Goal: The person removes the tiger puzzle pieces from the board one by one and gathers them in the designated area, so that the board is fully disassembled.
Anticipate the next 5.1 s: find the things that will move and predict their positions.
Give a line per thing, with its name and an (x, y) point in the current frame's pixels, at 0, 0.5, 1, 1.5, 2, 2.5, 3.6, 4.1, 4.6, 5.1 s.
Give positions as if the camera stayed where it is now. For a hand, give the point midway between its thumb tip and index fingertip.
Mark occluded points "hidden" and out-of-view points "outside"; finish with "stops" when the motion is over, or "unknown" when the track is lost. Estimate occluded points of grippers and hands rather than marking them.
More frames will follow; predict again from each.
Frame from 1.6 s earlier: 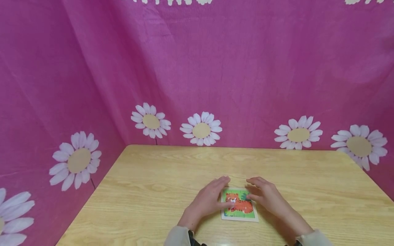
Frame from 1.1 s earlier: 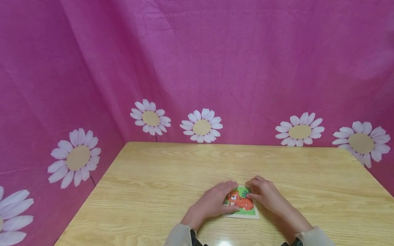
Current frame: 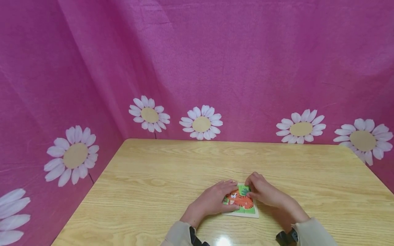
green puzzle piece with teal leaves: (245, 190) (245, 189) (246, 190) (246, 189) (247, 188) (249, 189) (259, 189) (264, 189) (267, 189) (268, 189)
right hand: (245, 187) (246, 186) (247, 184) (248, 183) (249, 183) (251, 182) (260, 183) (264, 182) (268, 182) (268, 182)

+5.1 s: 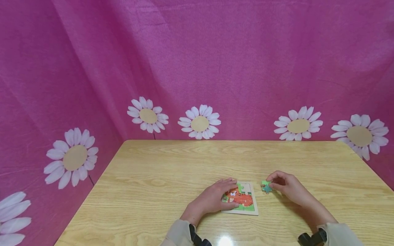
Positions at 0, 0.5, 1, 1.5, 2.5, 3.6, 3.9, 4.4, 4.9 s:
right hand: (267, 180) (266, 181) (266, 181) (266, 181) (254, 184) (245, 191) stops

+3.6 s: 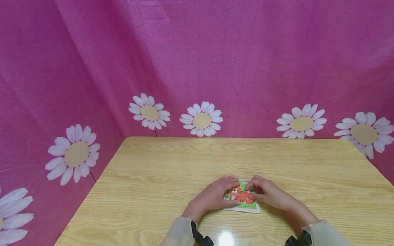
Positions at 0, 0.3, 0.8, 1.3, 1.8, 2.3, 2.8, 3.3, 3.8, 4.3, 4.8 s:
right hand: (247, 189) (247, 189) (248, 189) (248, 188) (249, 188) (249, 188) (249, 188) (248, 189) (248, 187) (250, 186) (254, 185)

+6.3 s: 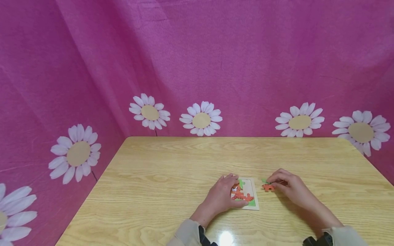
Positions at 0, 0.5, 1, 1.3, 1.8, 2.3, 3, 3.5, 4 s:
orange tiger-back puzzle piece: (268, 187) (273, 187) (278, 186) (280, 186) stops
right hand: (268, 181) (272, 180) (277, 179) stops

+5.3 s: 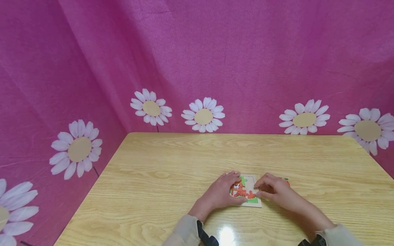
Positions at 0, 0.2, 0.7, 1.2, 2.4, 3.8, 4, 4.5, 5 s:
orange and green corner puzzle piece: (252, 197) (252, 197) (251, 197) (251, 197) (255, 195) (273, 189) (276, 188) (283, 187) (288, 186)
right hand: (255, 187) (252, 190) (250, 192) (251, 191) (256, 186) (273, 181) (276, 180) (283, 179) (289, 177)

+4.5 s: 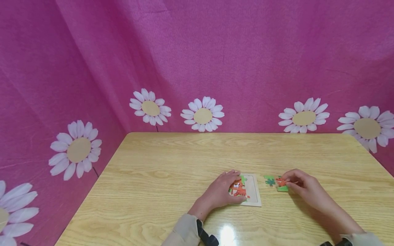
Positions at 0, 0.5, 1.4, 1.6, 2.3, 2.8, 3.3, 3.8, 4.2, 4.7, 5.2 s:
orange and green corner puzzle piece: (283, 186) (287, 185) (296, 183) (297, 182) (298, 182) (298, 181) (297, 181) (297, 181) (297, 181) hidden hidden
right hand: (283, 177) (288, 176) (296, 174) (297, 174) (298, 174) (296, 173) (295, 173) (294, 173) (293, 171) (286, 171) (271, 173)

